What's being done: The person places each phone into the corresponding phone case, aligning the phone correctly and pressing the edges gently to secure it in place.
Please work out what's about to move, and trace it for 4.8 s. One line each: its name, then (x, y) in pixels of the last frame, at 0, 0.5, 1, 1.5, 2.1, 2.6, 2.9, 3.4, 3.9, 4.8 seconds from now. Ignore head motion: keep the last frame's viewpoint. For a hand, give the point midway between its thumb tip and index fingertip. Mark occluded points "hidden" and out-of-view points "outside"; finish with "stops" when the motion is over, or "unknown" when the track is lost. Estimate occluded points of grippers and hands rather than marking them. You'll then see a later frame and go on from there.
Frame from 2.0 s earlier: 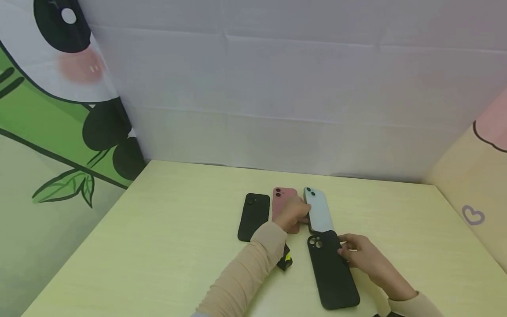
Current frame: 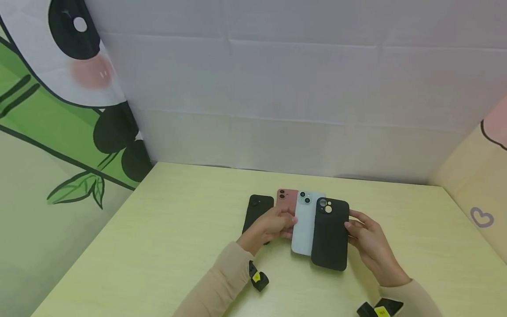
light blue phone: (304, 224) (301, 227) (296, 233) (291, 238) (289, 233) hidden hidden hidden hidden hidden
black phone case: (330, 234) (324, 232) (316, 235) (308, 238) (305, 234) (305, 232) (304, 231) (302, 230) (301, 237) (307, 220)
left hand: (291, 218) (289, 222) (288, 227) (285, 232) (283, 226) (287, 228) (286, 227) (283, 224) (281, 226) (285, 234)
right hand: (338, 215) (331, 213) (321, 214) (315, 220) (311, 215) (311, 214) (311, 214) (309, 214) (311, 217) (323, 210)

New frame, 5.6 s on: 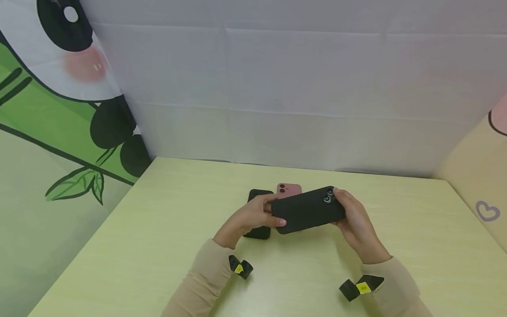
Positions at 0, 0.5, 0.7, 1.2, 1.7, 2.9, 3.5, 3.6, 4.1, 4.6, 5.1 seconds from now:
black phone case: (308, 210) (308, 210) (307, 210) (306, 210) (306, 211) (295, 219) (285, 215) (285, 215) (285, 216) (284, 221) (295, 209)
left hand: (279, 210) (275, 198) (274, 197) (274, 195) (272, 198) (262, 199) (252, 197) (252, 197) (254, 198) (258, 194) (262, 195)
right hand: (323, 190) (320, 191) (322, 191) (323, 193) (322, 194) (313, 206) (300, 215) (300, 216) (300, 216) (302, 214) (311, 207)

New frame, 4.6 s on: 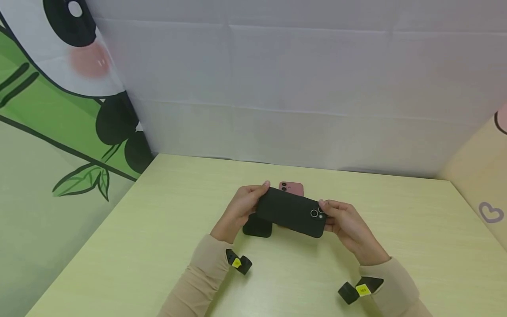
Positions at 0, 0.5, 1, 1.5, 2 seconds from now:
black phone case: (291, 212) (301, 200) (294, 206) (295, 220) (303, 218)
left hand: (264, 187) (268, 188) (260, 188) (266, 193) (279, 197)
right hand: (308, 205) (318, 198) (307, 208) (296, 217) (306, 214)

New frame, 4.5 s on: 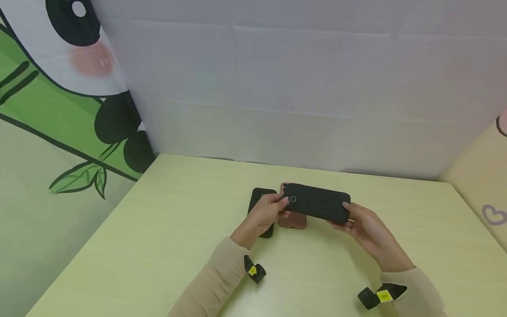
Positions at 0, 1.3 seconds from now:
black phone case: (317, 203) (338, 218)
left hand: (281, 198) (314, 195)
right hand: (331, 202) (341, 234)

